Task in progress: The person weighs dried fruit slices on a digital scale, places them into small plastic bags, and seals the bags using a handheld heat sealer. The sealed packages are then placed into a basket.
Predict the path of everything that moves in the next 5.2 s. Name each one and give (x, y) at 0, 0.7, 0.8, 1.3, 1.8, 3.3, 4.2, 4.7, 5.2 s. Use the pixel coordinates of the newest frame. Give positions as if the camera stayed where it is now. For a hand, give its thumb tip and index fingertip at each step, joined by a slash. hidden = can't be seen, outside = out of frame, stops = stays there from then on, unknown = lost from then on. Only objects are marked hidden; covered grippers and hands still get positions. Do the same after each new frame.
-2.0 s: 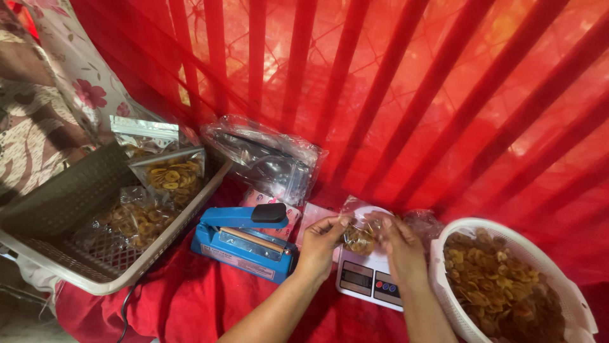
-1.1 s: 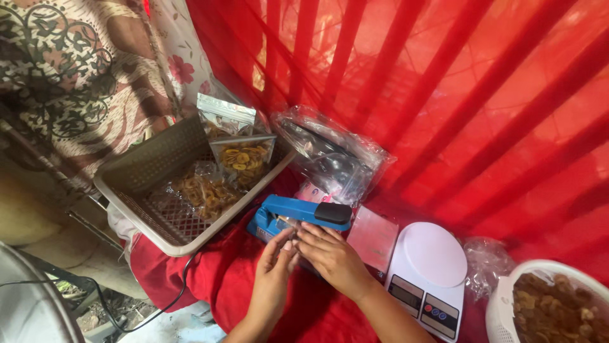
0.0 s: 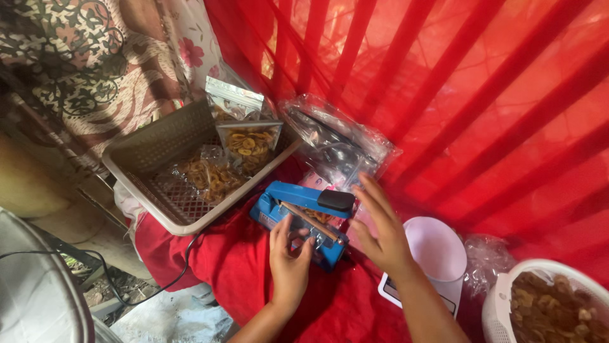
small clear bag of dried fruit slices: (312, 221) (304, 227) (305, 226) (307, 225) (308, 223) (306, 212) (315, 224) (396, 248) (437, 244)
left hand: (311, 240)/(290, 215) (312, 236)/(283, 208) (311, 236)/(280, 208) (313, 235)/(279, 207) (312, 236)/(280, 207) (306, 232)/(308, 242) (310, 227)/(316, 235) (406, 227)/(395, 240) (430, 244)/(436, 235)
right hand: (355, 221)/(358, 189) (335, 237)/(328, 215) (334, 237)/(328, 215) (335, 241)/(329, 218) (336, 241)/(330, 220) (338, 237)/(334, 222) (338, 221)/(333, 205) (380, 249)/(383, 231) (436, 242)/(428, 229)

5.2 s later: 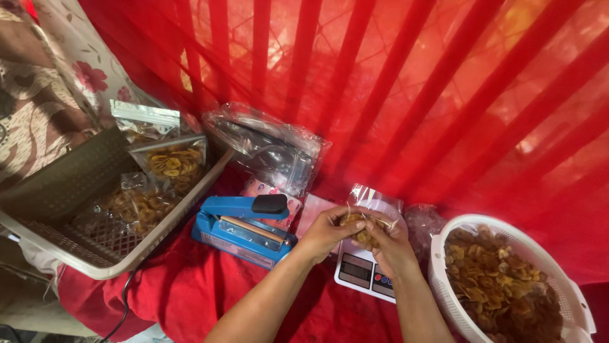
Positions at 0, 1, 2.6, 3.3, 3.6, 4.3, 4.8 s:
small clear bag of dried fruit slices: (364, 225) (373, 227) (101, 223) (101, 223) (101, 223) (101, 223) hidden
small clear plastic bag: hidden hidden (325, 236) (325, 221) (365, 200) (408, 200) (420, 214)
left hand: (361, 225)/(367, 215) (359, 216)/(369, 204) (291, 243)/(304, 230) (319, 242)/(319, 233) (334, 177)/(347, 177) (413, 211)/(404, 206) (425, 215)/(416, 200)
right hand: (369, 222)/(361, 211) (373, 223)/(367, 213) (333, 248)/(331, 239) (330, 249)/(326, 240) (397, 217)/(386, 216) (413, 208)/(424, 201) (433, 210)/(442, 203)

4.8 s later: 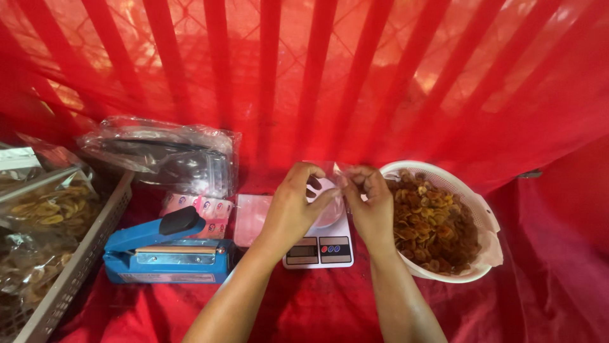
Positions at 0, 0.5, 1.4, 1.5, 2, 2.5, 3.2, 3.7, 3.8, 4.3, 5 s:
small clear plastic bag: (330, 190) (329, 189) (320, 194) (327, 198) (331, 200) (344, 211) (335, 201) (335, 201) (335, 200) (334, 202) (349, 218)
left hand: (333, 190)/(321, 178) (334, 192)/(318, 175) (328, 205)/(335, 195) (333, 207)/(337, 201) (334, 208)/(340, 199) (351, 219)/(347, 210) (338, 212)/(339, 190) (337, 212)/(339, 192) (337, 211)/(339, 191) (336, 213)/(338, 192) (356, 228)/(354, 209)
right hand: (343, 181)/(349, 172) (343, 185)/(348, 170) (406, 193)/(402, 185) (400, 198)/(396, 184) (412, 197)/(407, 190) (354, 212)/(347, 208) (413, 248)/(391, 231) (457, 208)/(462, 195) (443, 216)/(459, 200) (432, 217)/(435, 198) (363, 219)/(361, 212)

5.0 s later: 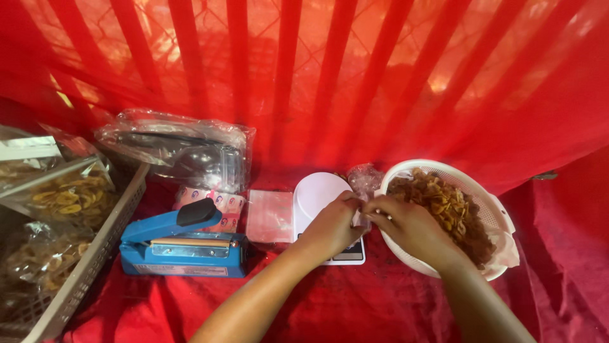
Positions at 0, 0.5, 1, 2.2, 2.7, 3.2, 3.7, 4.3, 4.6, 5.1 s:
small clear plastic bag: (360, 216) (357, 200) (359, 205) (354, 199) (354, 196) (356, 198) (360, 203) (365, 209) stops
left hand: (367, 226)/(365, 208) (356, 216)/(356, 187) (358, 221)/(360, 202) (357, 211)/(354, 185) (354, 211)/(354, 182) (359, 210)/(355, 184) (360, 216)/(360, 193) (367, 224)/(367, 199) (363, 223)/(366, 197) (372, 229)/(370, 203)
right hand: (375, 217)/(372, 211) (408, 227)/(407, 218) (413, 214)/(416, 212) (429, 208)/(451, 181) (416, 246)/(447, 207) (410, 232)/(443, 208) (435, 186)/(447, 174) (415, 216)/(411, 206) (421, 226)/(425, 219) (406, 219)/(401, 210)

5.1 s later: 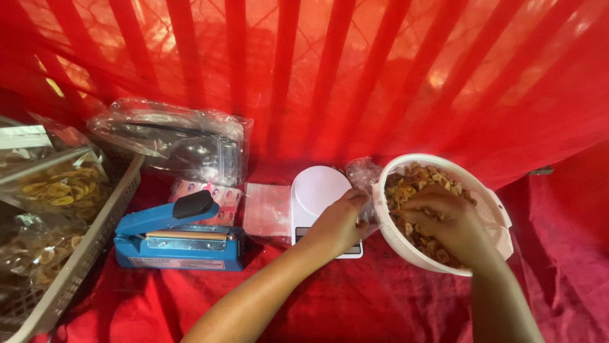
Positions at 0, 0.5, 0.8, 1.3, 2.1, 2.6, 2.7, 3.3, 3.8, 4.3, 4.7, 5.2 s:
small clear plastic bag: (367, 212) (347, 191) (353, 195) (360, 202) (363, 211) (355, 197) (356, 199) (361, 208) (362, 204) (366, 207) (354, 191) (358, 194)
left hand: (372, 228)/(370, 202) (353, 200)/(344, 173) (356, 207)/(350, 179) (359, 214)/(355, 187) (371, 220)/(362, 196) (362, 210)/(351, 184) (362, 213)/(352, 182) (370, 219)/(360, 195) (365, 219)/(357, 191) (374, 217)/(363, 191) (364, 204)/(353, 175) (365, 206)/(354, 176)
right hand: (406, 218)/(401, 209) (423, 227)/(422, 216) (433, 237)/(434, 226) (434, 230)/(434, 228) (367, 204)/(367, 195) (407, 232)/(414, 228) (413, 231)/(418, 229) (417, 185)/(417, 177) (433, 197)/(437, 191) (384, 200)/(381, 187) (432, 248)/(460, 215) (426, 222)/(439, 198)

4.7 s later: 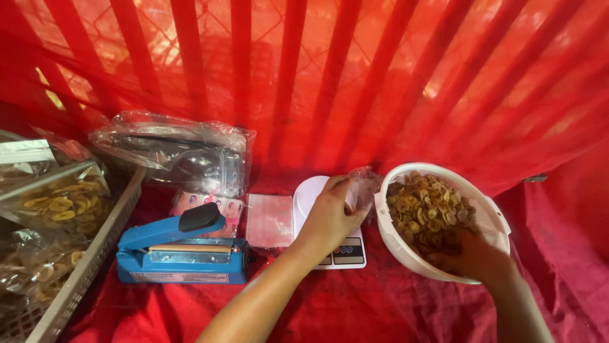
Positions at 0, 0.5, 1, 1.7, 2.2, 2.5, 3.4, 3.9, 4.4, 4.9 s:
small clear plastic bag: (357, 196) (360, 199) (358, 200) (361, 205) (360, 205) (361, 205) (366, 210) (362, 208) (347, 202) (347, 198)
left hand: (367, 209)/(356, 180) (368, 212)/(357, 182) (366, 212)/(354, 184) (372, 218)/(357, 189) (367, 220)/(356, 185) (369, 220)/(357, 186) (375, 222)/(362, 193) (360, 217)/(359, 190) (348, 209)/(348, 184) (352, 206)/(349, 179)
right hand: (432, 253)/(459, 220) (426, 228)/(438, 203) (428, 218)/(429, 210) (413, 196)/(417, 192) (442, 224)/(439, 214) (446, 214)/(446, 206) (378, 204)/(375, 197) (406, 192)/(404, 183) (435, 208)/(437, 197) (411, 249)/(434, 207)

